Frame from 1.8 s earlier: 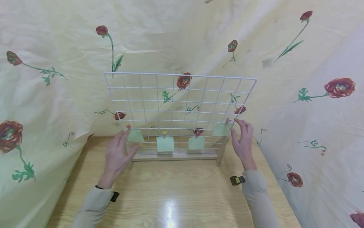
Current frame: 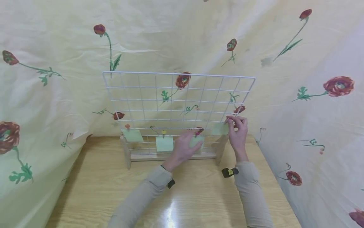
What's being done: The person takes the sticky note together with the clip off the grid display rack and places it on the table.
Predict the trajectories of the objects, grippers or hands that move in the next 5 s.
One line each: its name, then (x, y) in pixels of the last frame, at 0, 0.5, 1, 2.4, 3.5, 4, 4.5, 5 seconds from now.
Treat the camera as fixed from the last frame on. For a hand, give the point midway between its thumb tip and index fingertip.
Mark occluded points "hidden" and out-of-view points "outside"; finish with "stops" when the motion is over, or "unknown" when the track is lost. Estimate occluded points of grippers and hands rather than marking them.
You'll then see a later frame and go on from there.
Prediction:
light green sticky note: (220, 129) (220, 129) (220, 129) (219, 132) (203, 134) (194, 135) (185, 138) (180, 142)
pale pink clip: (227, 120) (227, 120) (227, 120) (226, 121) (229, 128) (227, 133) (224, 138) (202, 173)
left hand: (207, 136) (218, 130) (224, 130) (220, 128) (202, 131) (192, 131) (183, 134) (177, 139)
right hand: (234, 119) (234, 119) (234, 118) (234, 119) (238, 127) (237, 132) (231, 139) (226, 149)

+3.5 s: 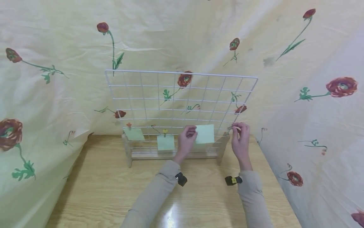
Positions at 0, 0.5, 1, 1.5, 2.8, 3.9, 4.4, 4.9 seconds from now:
light green sticky note: (205, 134) (196, 134) (186, 137) (181, 141) (156, 157) (138, 170) stops
pale pink clip: (230, 128) (229, 133) (225, 138) (203, 172) (202, 171) (199, 165) stops
left hand: (203, 130) (194, 131) (185, 133) (179, 138) (155, 155) (137, 167) (138, 168) (140, 170)
right hand: (240, 127) (239, 132) (232, 139) (227, 149) (208, 172) (206, 165) stops

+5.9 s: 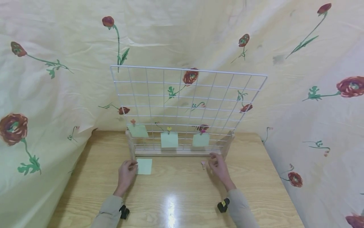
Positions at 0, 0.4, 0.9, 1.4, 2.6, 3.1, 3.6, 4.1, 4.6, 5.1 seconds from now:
light green sticky note: (201, 140) (201, 140) (201, 140) (201, 140) (201, 140) (201, 140) (201, 142) (198, 145) (197, 151) (190, 155)
left hand: (143, 164) (146, 161) (153, 155) (166, 150) (199, 139) (202, 137) (203, 136) (201, 139) (196, 144) (189, 149)
right hand: (216, 158) (217, 152) (217, 141) (213, 133) (207, 131) (208, 131) (209, 131) (209, 131) (210, 132) (212, 133)

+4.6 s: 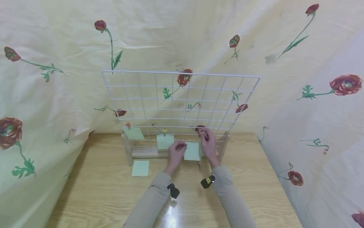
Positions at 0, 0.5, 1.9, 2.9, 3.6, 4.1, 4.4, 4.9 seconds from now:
light green sticky note: (192, 151) (185, 156) (166, 162) (159, 169) stops
bright pink clip: (200, 133) (202, 135) (204, 148) (206, 157) (206, 163) (204, 163) stops
left hand: (192, 145) (185, 150) (166, 157) (158, 165) stops
right hand: (205, 132) (207, 134) (210, 147) (211, 158) (212, 162) (209, 161) (208, 163) (211, 161)

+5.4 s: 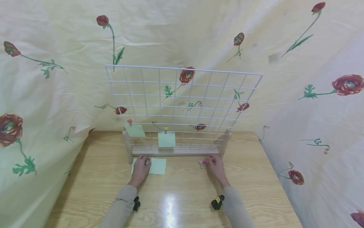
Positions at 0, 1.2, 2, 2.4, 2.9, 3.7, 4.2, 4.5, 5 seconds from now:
light green sticky note: (167, 139) (167, 139) (167, 139) (167, 139) (161, 139) (163, 140) (162, 142) (162, 143) (159, 148)
yellow clip: (166, 129) (166, 129) (166, 129) (166, 129) (165, 129) (166, 131) (167, 133) (168, 135) (172, 142)
left hand: (156, 161) (159, 151) (165, 141) (165, 139) (164, 138) (164, 138) (164, 140) (164, 142) (157, 148)
right hand: (213, 156) (188, 137) (173, 127) (172, 127) (170, 128) (171, 129) (172, 131) (173, 134) (177, 140)

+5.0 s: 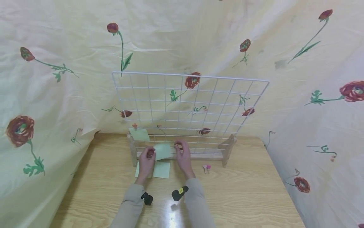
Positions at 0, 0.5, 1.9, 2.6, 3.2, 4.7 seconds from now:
light green sticky note: (163, 151) (154, 158) (137, 169) (128, 171) (122, 174) (126, 175)
yellow clip: (176, 146) (184, 147) (203, 156) (212, 161) (214, 166) (214, 168)
left hand: (161, 151) (152, 158) (135, 170) (125, 172) (120, 173) (125, 178)
right hand: (181, 144) (191, 146) (209, 154) (217, 159) (220, 165) (221, 165)

